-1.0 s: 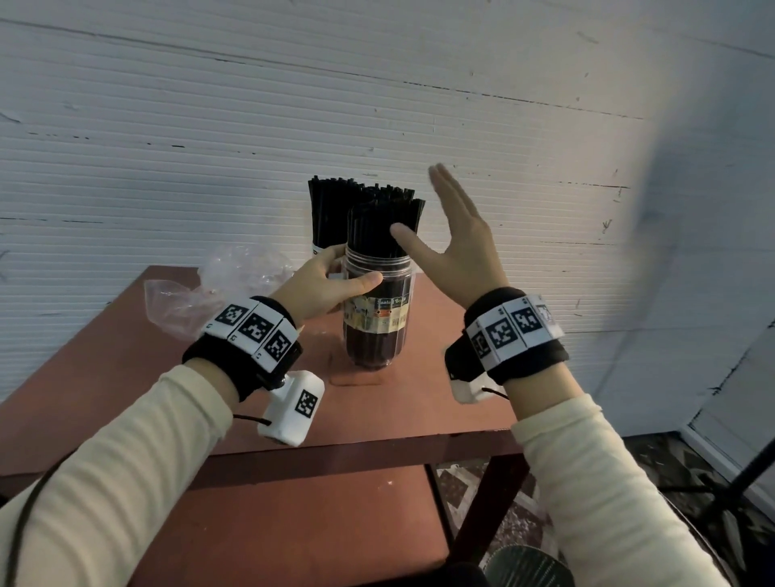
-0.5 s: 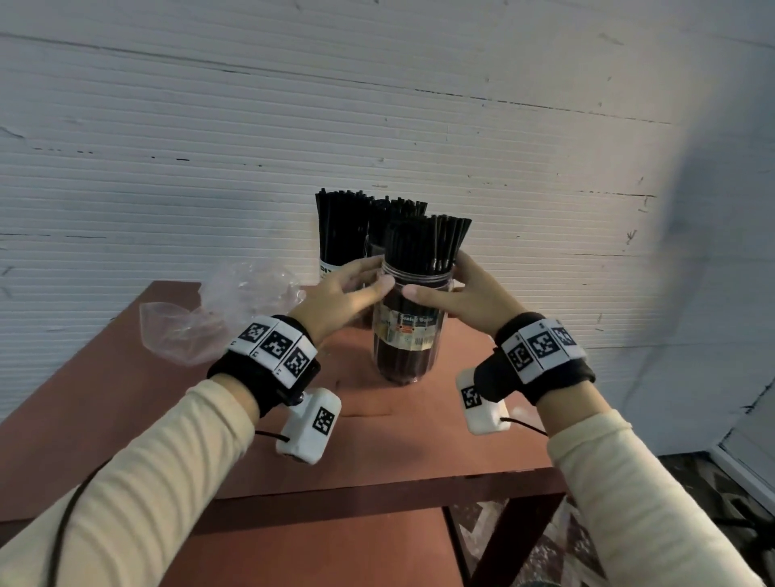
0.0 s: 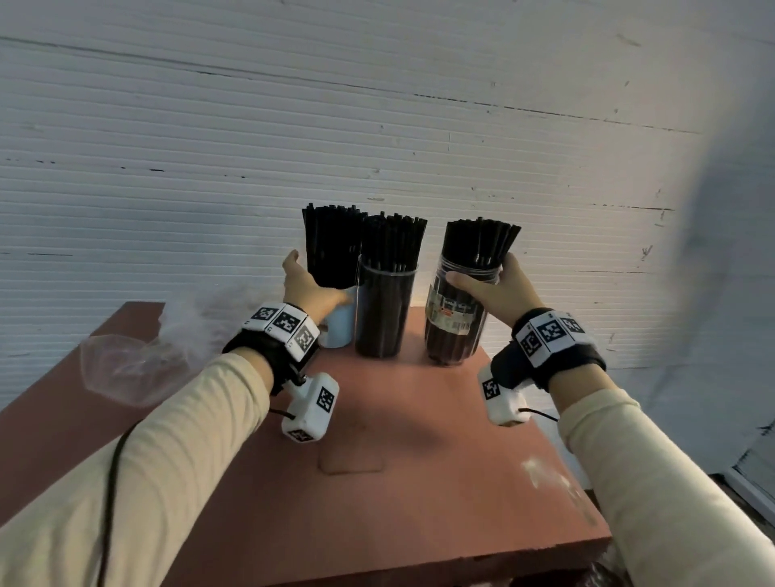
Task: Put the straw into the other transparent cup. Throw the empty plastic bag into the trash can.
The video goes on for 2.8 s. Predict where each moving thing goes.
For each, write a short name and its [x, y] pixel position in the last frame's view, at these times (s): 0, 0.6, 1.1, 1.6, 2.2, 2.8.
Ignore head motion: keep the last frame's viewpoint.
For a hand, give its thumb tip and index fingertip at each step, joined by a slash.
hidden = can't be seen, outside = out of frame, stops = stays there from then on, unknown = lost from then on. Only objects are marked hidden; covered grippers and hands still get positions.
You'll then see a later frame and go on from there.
labeled clear jar of black straws: [464, 294] [450, 288] [441, 292] stops
white cup of black straws: [333, 276] [321, 283] [312, 286] [312, 286] [312, 286] hidden
empty clear plastic bag: [176, 345] [176, 345] [176, 345] [176, 345] [206, 304] [235, 298]
left hand: [351, 293]/[293, 250] [341, 309]/[312, 287] [276, 285]/[266, 262] [118, 362]/[141, 330] [137, 329]/[138, 274] [182, 317]/[164, 240]
right hand: [450, 276]/[483, 255] [437, 268]/[475, 254] [406, 247]/[423, 240] [201, 331]/[203, 306] [187, 384]/[157, 352] [264, 287]/[303, 211]

